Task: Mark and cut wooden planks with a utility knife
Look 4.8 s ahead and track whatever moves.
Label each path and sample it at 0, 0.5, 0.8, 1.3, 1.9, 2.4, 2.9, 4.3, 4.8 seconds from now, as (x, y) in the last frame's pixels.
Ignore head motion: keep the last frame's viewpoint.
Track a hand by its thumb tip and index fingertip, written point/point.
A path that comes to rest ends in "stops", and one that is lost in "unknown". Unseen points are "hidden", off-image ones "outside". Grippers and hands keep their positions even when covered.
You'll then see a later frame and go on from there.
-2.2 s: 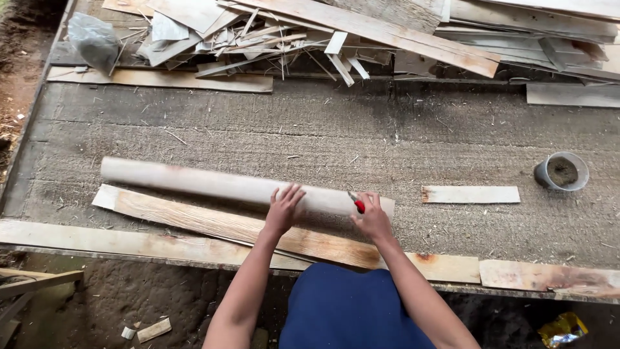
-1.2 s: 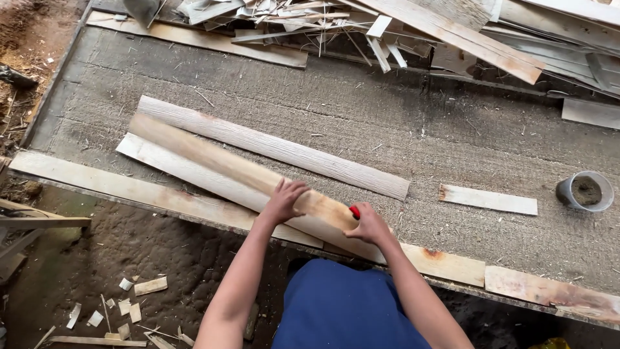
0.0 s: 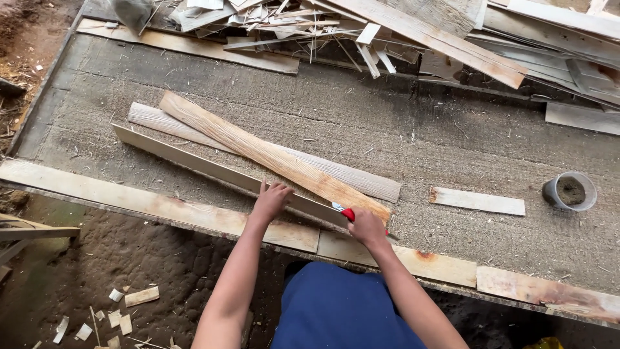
red utility knife: (347, 213) (362, 201) (366, 199) (430, 189) (461, 158) (481, 124) (468, 119) (454, 92) (448, 89)
long cream plank with a dark corner: (247, 183) (252, 181) (273, 182) (339, 186) (435, 163) (452, 135) (432, 134) (442, 93) (435, 90)
left hand: (290, 204)/(293, 194) (299, 182)/(293, 184) (329, 182)/(322, 183) (326, 201)/(331, 172) (418, 179)/(424, 149) (426, 155)/(431, 127) (428, 147)/(423, 122) (380, 97)/(379, 83) (374, 94)/(374, 87)
right hand: (347, 222)/(349, 219) (359, 215)/(361, 201) (365, 219)/(368, 192) (432, 214)/(430, 183) (458, 184)/(461, 146) (487, 144)/(479, 118) (477, 136)/(464, 115) (454, 107)/(458, 89) (446, 103)/(450, 86)

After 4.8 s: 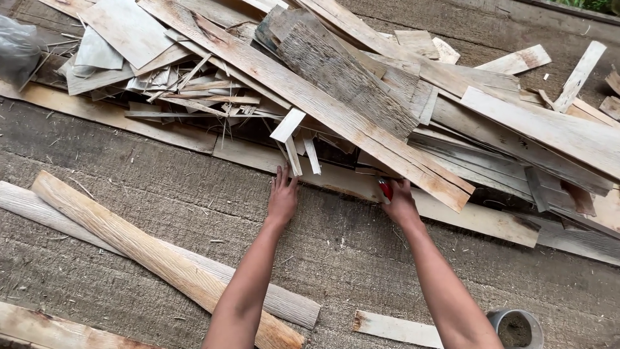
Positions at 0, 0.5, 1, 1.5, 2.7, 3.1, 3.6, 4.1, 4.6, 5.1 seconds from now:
red utility knife: (386, 189) (390, 194) (430, 226) (525, 261) (532, 233) (507, 225) (511, 226) (510, 227) (507, 242) (505, 258)
left hand: (298, 189)/(300, 178) (301, 188)/(302, 177) (304, 190)/(300, 178) (405, 233)/(414, 223) (440, 223)/(452, 211) (444, 223)/(452, 212) (444, 222)/(453, 212) (443, 224)/(452, 212) (446, 221)/(455, 212) (439, 223)/(449, 210)
right hand: (381, 207)/(389, 184) (384, 208)/(394, 190) (421, 231)/(429, 223) (514, 254)/(519, 249) (514, 237)/(523, 236) (495, 228)/(495, 235) (502, 231)/(500, 238) (501, 233)/(499, 239) (497, 251)/(494, 256) (495, 262)/(488, 271)

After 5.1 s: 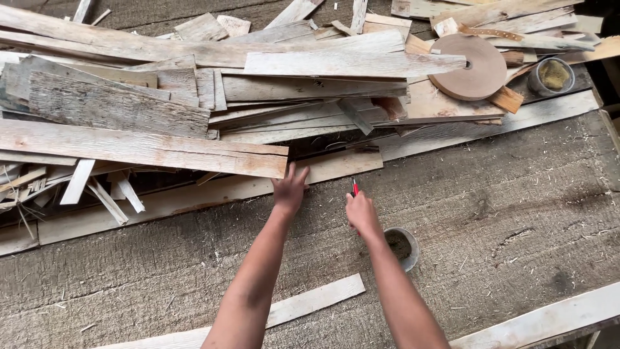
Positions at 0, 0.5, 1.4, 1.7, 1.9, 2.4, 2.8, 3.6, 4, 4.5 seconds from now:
red utility knife: (356, 190) (325, 270) (322, 289) (335, 313) (347, 334) outside (355, 317) (332, 298) stops
long cream plank with a dark corner: (215, 191) (226, 204) outside outside outside outside outside outside stops
short pale plank with a rusty end: (313, 300) (308, 302) (315, 292) (315, 306) (333, 303) (340, 314) (328, 280) (303, 282) stops
left hand: (304, 185)/(305, 169) (313, 206)/(318, 178) (240, 306)/(236, 269) (222, 331)/(218, 298) (230, 337)/(227, 303) (257, 325)/(255, 293) (276, 311)/(268, 282) (307, 303)/(299, 278) stops
right hand: (347, 198)/(350, 208) (325, 294)/(321, 266) (332, 305)/(324, 291) (332, 327)/(332, 316) (333, 345)/(341, 332) outside (338, 322)/(343, 312) (318, 311)/(321, 303) (322, 311)/(326, 305) (321, 314)/(324, 307)

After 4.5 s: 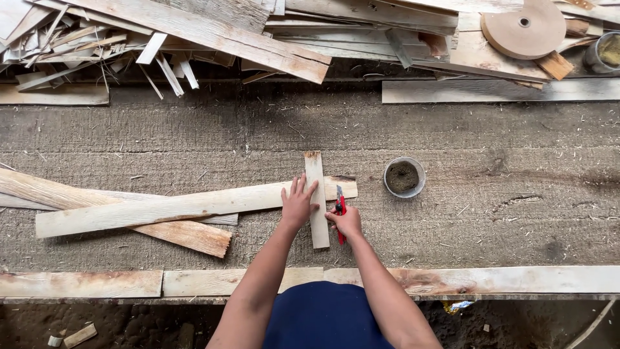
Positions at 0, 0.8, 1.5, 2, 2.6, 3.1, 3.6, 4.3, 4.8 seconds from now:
red utility knife: (340, 208) (341, 208) (341, 208) (341, 208) (330, 192) (324, 187) (324, 201) (327, 197) (322, 186)
right hand: (326, 216)/(330, 213) (327, 216)/(331, 213) (326, 216)/(331, 213) (326, 216)/(331, 214) (323, 199)/(329, 203) (314, 195)/(321, 201) (315, 208)/(322, 216) (321, 202)/(327, 204) (315, 193)/(324, 195)

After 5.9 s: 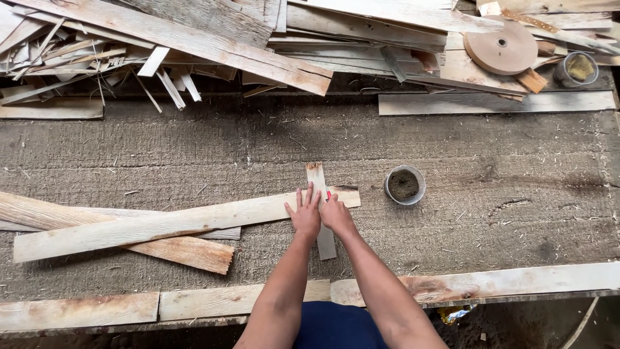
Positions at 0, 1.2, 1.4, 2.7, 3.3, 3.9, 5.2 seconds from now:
red utility knife: (328, 196) (341, 216) (337, 202) (332, 216) (337, 210) (330, 197) (333, 227)
short pale plank with a rusty end: (321, 210) (333, 223) (332, 221) (329, 226) (331, 228) (320, 218) (329, 235)
right hand: (322, 203)/(330, 206) (335, 222)/(340, 226) (330, 210)/(337, 213) (328, 222)/(337, 221) (330, 218)/(336, 220) (324, 204)/(331, 207) (326, 234)/(333, 238)

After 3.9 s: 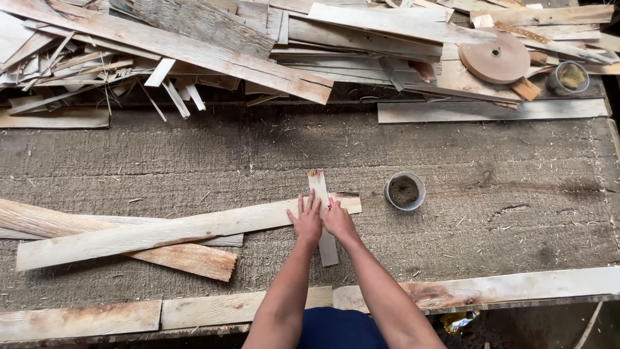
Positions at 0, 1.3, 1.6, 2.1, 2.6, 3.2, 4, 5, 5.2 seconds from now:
red utility knife: (330, 203) (334, 232) (337, 237) (359, 239) (382, 249) (374, 240) (341, 251) (367, 234) (366, 233)
long cream plank with a dark corner: (190, 229) (189, 229) (191, 229) (191, 230) (189, 234) (194, 252) (195, 257) (183, 256) (168, 264)
short pale plank with a rusty end: (323, 217) (330, 230) (337, 233) (365, 236) (375, 262) (363, 292) stops
left hand: (321, 222)/(319, 200) (325, 222)/(319, 200) (327, 224)/(320, 200) (316, 224)/(317, 197) (308, 233)/(312, 198) (318, 261)/(323, 226) (321, 268)/(326, 232) (309, 245)/(323, 223) (306, 241)/(319, 217)
right hand: (324, 209)/(332, 212) (327, 239)/(334, 243) (314, 248)/(338, 241) (342, 256)/(359, 247) (360, 260)/(381, 255) (361, 232)/(363, 240) (338, 229)/(330, 238) (359, 228)/(353, 235) (367, 228)/(355, 234)

